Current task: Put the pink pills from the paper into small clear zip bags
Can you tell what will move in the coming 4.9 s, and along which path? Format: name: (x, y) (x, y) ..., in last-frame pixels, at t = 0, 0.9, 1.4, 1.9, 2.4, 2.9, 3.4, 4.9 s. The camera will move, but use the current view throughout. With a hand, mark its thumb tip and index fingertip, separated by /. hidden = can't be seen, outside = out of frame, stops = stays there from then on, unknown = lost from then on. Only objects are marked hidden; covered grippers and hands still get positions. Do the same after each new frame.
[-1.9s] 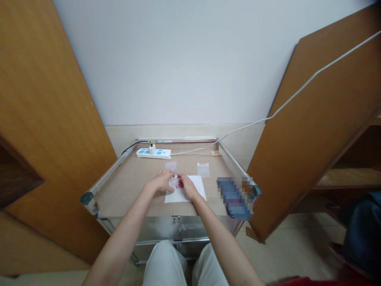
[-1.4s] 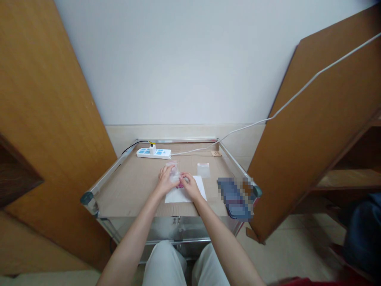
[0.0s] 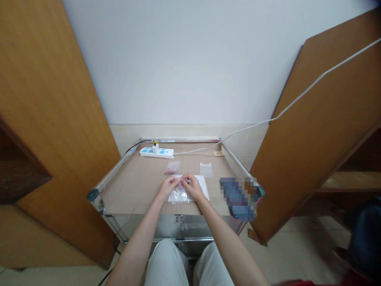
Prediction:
small clear zip bag: (179, 191) (181, 188) (180, 179) (175, 177) (170, 175) (169, 175) (170, 175) (171, 166)
small clear zip bag: hidden hidden hidden (206, 169) (204, 169) (204, 169) (204, 169) (191, 177)
left hand: (180, 180)/(181, 181) (178, 178)/(181, 178) (178, 179)/(175, 175) (170, 175)/(166, 172) (168, 177)/(165, 173) (168, 177)/(164, 173) (168, 178)/(164, 173) (166, 163)/(166, 162)
right hand: (183, 180)/(182, 181) (184, 178)/(181, 178) (188, 175)/(188, 170) (190, 175)/(187, 169) (208, 170)/(206, 164) (210, 172)/(206, 168) (210, 172)/(206, 168) (196, 177)/(192, 173)

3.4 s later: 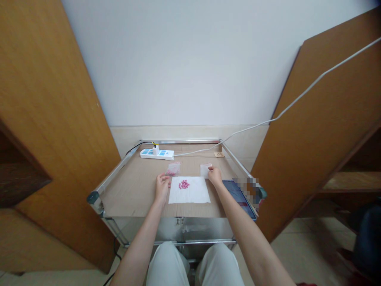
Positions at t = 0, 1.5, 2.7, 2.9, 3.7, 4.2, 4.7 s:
small clear zip bag: (171, 176) (173, 167) (176, 168) stops
small clear zip bag: (205, 170) (192, 178) (180, 176) (178, 176) (175, 177) stops
left hand: (169, 179)/(165, 175) (167, 165)/(167, 164) (170, 179)/(167, 175) (170, 180)/(170, 176) (179, 182)/(177, 180) stops
right hand: (211, 173)/(207, 169) (197, 179)/(193, 175) (189, 178)/(185, 177) (187, 180)/(182, 179) (182, 181)/(179, 181) (180, 183)/(179, 184) (181, 183)/(180, 184)

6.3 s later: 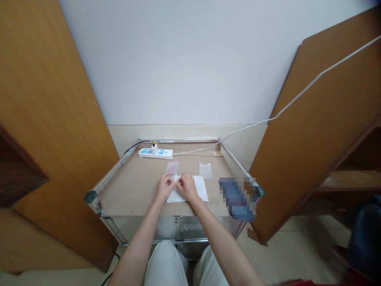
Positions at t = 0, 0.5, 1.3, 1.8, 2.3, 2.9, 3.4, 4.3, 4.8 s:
left hand: (173, 182)/(173, 184) (173, 180)/(173, 182) (169, 180)/(168, 174) (167, 180)/(166, 173) (179, 189)/(178, 174) (177, 188)/(177, 174) (180, 192)/(182, 179) (183, 193)/(184, 177) (184, 191)/(185, 177)
right hand: (179, 181)/(180, 184) (181, 182)/(178, 180) (182, 180)/(177, 178) (177, 182)/(177, 180) (177, 183)/(177, 179) (184, 179)/(179, 177) (188, 174)/(181, 174) stops

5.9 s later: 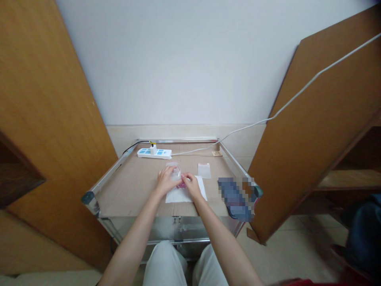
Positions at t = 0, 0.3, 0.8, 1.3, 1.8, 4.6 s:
left hand: (181, 180)/(178, 168) (177, 176)/(173, 169) (177, 177)/(173, 170) (181, 183)/(179, 171) (180, 188)/(179, 172) (182, 187)/(183, 176)
right hand: (183, 176)/(182, 180) (184, 176)/(183, 179) (185, 175)/(184, 179) (184, 177)/(182, 176) (179, 182)/(175, 179) (189, 173)/(183, 171)

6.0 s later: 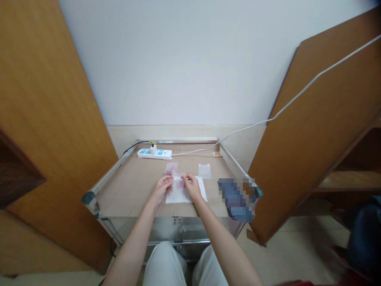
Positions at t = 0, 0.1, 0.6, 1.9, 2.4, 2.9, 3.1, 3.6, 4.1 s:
small clear zip bag: (177, 184) (177, 185) (177, 187) (176, 192) (176, 196) (176, 197) (177, 193) (176, 189) (174, 188)
right hand: (184, 176)/(182, 180) (184, 176)/(182, 180) (183, 178)/(182, 181) (180, 181)/(179, 182) (179, 184)/(177, 184) (178, 185)/(178, 185) (179, 182)/(179, 183) stops

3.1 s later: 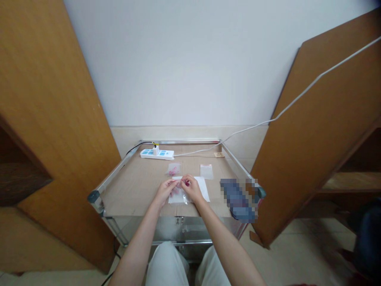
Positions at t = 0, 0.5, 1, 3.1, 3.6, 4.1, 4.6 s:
small clear zip bag: (179, 193) (178, 188) (177, 188) (174, 183) (173, 171) stops
left hand: (178, 182)/(179, 182) (176, 181)/(179, 180) (172, 179)/(172, 174) (170, 179)/(171, 177) (175, 173)/(174, 169) (171, 171)/(171, 169) (167, 165)/(168, 164)

